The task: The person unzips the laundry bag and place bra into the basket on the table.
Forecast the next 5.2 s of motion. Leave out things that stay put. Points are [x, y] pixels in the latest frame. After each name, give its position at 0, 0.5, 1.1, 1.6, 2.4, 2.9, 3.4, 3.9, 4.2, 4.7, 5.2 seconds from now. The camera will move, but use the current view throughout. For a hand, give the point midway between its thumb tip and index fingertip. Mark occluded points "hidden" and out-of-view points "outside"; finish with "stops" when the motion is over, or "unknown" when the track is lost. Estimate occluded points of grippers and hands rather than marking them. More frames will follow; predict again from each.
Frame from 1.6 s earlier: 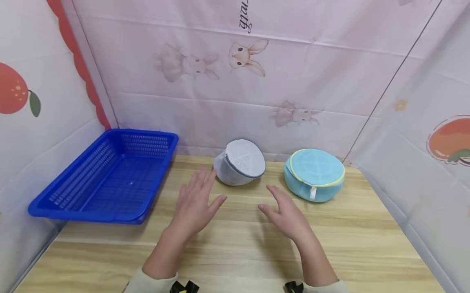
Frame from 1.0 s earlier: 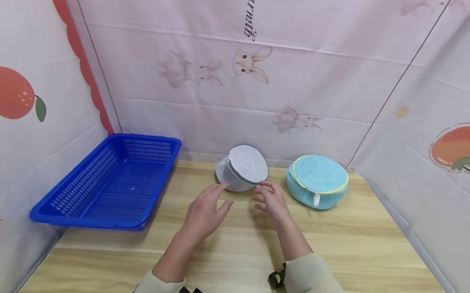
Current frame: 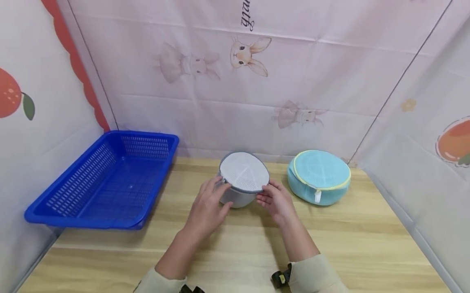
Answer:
white mesh laundry bag with gray trim: [243, 178] [244, 192] [247, 204] [245, 207] [240, 206] [239, 206] [240, 210] [239, 211] [240, 208] [245, 200] [244, 200]
left hand: [228, 195] [226, 196] [239, 199] [242, 204] [240, 207] [242, 208] [241, 205] [242, 208] [237, 206] [237, 204] [242, 206]
right hand: [260, 184] [265, 189] [253, 197] [242, 208] [239, 213] [245, 204] [248, 204] [248, 205] [255, 201] [250, 202] [245, 207]

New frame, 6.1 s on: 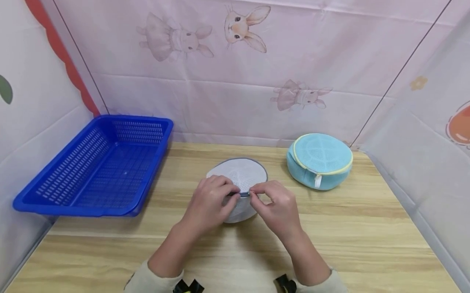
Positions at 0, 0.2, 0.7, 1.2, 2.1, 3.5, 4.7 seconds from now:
left hand: [236, 194] [240, 199] [234, 206] [227, 196] [242, 193] stops
right hand: [248, 193] [244, 197] [248, 203] [257, 196] [244, 191] stops

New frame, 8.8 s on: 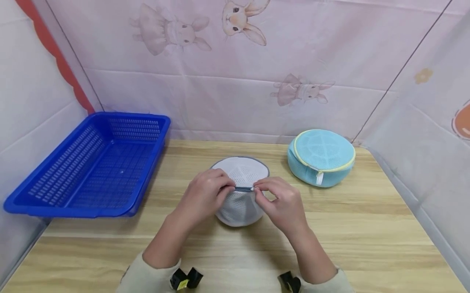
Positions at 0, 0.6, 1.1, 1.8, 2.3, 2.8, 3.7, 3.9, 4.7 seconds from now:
white mesh laundry bag with gray trim: [240, 191] [236, 191] [235, 192] [234, 191] [233, 191] [234, 194] [247, 211] stops
black bra: hidden hidden hidden hidden hidden [236, 175] [247, 209] [248, 211] [244, 213]
left hand: [231, 188] [240, 194] [239, 193] [234, 196] [238, 197] [243, 191] [237, 204] [243, 206] [249, 211]

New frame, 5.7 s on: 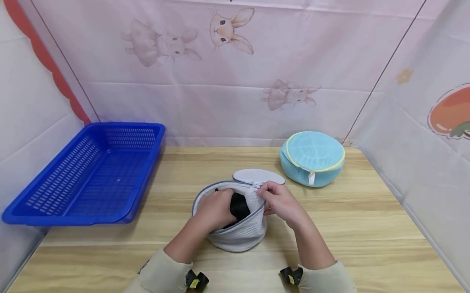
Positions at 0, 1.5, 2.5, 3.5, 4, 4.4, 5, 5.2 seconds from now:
white mesh laundry bag with gray trim: [236, 216] [242, 209] [244, 214] [240, 203] [239, 194] [238, 193] [235, 196] [234, 196]
black bra: [236, 207] [244, 202] [248, 208] [201, 168] [167, 179] [139, 188] [111, 197] [114, 197]
left hand: [232, 207] [238, 200] [241, 207] [196, 162] unknown
right hand: [255, 194] [261, 188] [264, 191] [261, 182] [261, 179] [260, 181] [258, 186] [258, 187]

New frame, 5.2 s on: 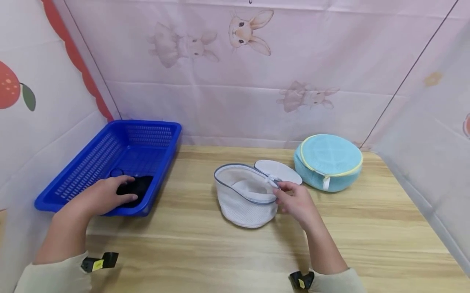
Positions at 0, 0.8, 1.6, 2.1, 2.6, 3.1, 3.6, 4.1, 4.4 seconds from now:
white mesh laundry bag with gray trim: [247, 195] [204, 174] [202, 169] stops
black bra: [134, 190] [118, 195] stops
turquoise laundry bag with yellow trim: [328, 163] [328, 163] [328, 163] [328, 163] [328, 165] [323, 170] [289, 178] [281, 186] [270, 193]
left hand: [134, 188] [158, 180] [209, 201] [226, 203] [244, 210] [256, 207] [255, 204] [254, 198] [251, 193]
right hand: [271, 188] [231, 170] [232, 175] [294, 163] [332, 171] [323, 171] [294, 180] [290, 185] [279, 188]

